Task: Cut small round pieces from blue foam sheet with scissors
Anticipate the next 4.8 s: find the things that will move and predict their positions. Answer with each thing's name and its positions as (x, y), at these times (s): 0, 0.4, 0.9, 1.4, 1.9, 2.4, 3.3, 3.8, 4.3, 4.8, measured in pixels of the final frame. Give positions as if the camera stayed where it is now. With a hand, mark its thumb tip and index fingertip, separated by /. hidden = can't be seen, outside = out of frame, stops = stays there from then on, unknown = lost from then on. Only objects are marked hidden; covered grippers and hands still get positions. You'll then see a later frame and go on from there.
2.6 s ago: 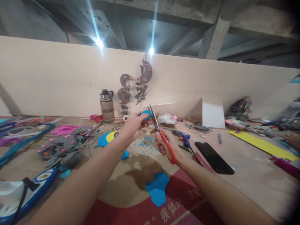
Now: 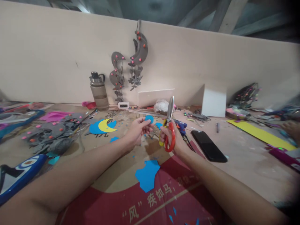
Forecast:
red and yellow handled scissors: (169, 125) (167, 127) (166, 129) (164, 130) (163, 131) stops
left hand: (152, 121)/(149, 122) (150, 118)/(148, 121) (151, 118)/(150, 121) (150, 118)/(150, 120) (151, 118)/(150, 120) (151, 118)/(150, 120) (150, 119)/(150, 120) (150, 119)/(150, 120) (150, 119)/(150, 121) (148, 115)/(147, 117)
right hand: (160, 127)/(163, 121) (158, 130)/(161, 124) (158, 130)/(158, 130) (156, 132)/(160, 135) (155, 135)/(160, 137) (155, 135)/(158, 136) (155, 135)/(155, 136) (154, 135)/(159, 137) stops

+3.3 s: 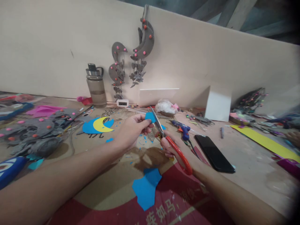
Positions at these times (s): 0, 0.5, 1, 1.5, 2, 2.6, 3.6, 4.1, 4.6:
small round blue foam piece: (150, 117) (150, 117) (150, 118) (150, 119) (151, 119) (152, 121) (154, 123) (149, 120) (152, 124)
left hand: (153, 121)/(152, 123) (153, 121)/(152, 123) (153, 122)/(152, 123) (151, 117)/(149, 119) (152, 119)/(150, 120) (153, 122)/(150, 123) (154, 124)/(154, 127) (151, 121)/(147, 122) (153, 125)/(147, 125)

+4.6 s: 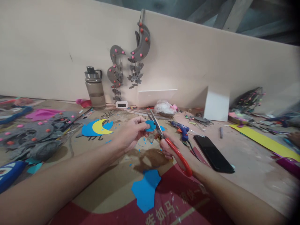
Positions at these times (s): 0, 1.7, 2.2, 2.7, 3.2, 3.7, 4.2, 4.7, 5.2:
small round blue foam piece: (150, 126) (146, 122) (146, 118) (147, 120) stops
left hand: (152, 127)/(145, 126) (149, 123)/(145, 122) stops
right hand: (158, 143)/(159, 143) (157, 141)/(161, 144) (158, 141)/(160, 141) (157, 144)/(161, 145) (156, 145)/(161, 146) (155, 145)/(160, 144) (156, 146)/(160, 144) (157, 146)/(163, 148) (156, 145)/(160, 146)

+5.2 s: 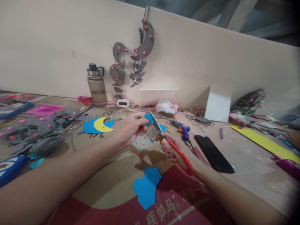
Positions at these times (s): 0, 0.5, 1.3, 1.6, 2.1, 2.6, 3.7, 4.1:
small round blue foam piece: (149, 119) (149, 119) (150, 119) (150, 119) (151, 121) (151, 122) (153, 124) (150, 121)
left hand: (151, 121)/(145, 123) (151, 118)/(146, 121) (151, 118)/(146, 119) (151, 120)/(146, 120) (154, 123)/(147, 121) (154, 123)/(148, 123) (156, 124)/(151, 126) (153, 122)/(147, 123)
right hand: (157, 143)/(162, 144) (157, 143)/(162, 146) (159, 141)/(161, 143) (158, 142)/(162, 143) (162, 140)/(162, 142) (161, 139)/(164, 143) (160, 138)/(162, 143) (163, 136)/(163, 141)

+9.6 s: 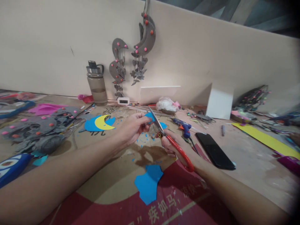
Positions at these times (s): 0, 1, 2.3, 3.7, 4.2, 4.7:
right hand: (159, 140)/(166, 145) (159, 139)/(167, 143) (162, 134)/(165, 141) (162, 134)/(165, 139) (161, 136)/(163, 139) (160, 137)/(163, 140)

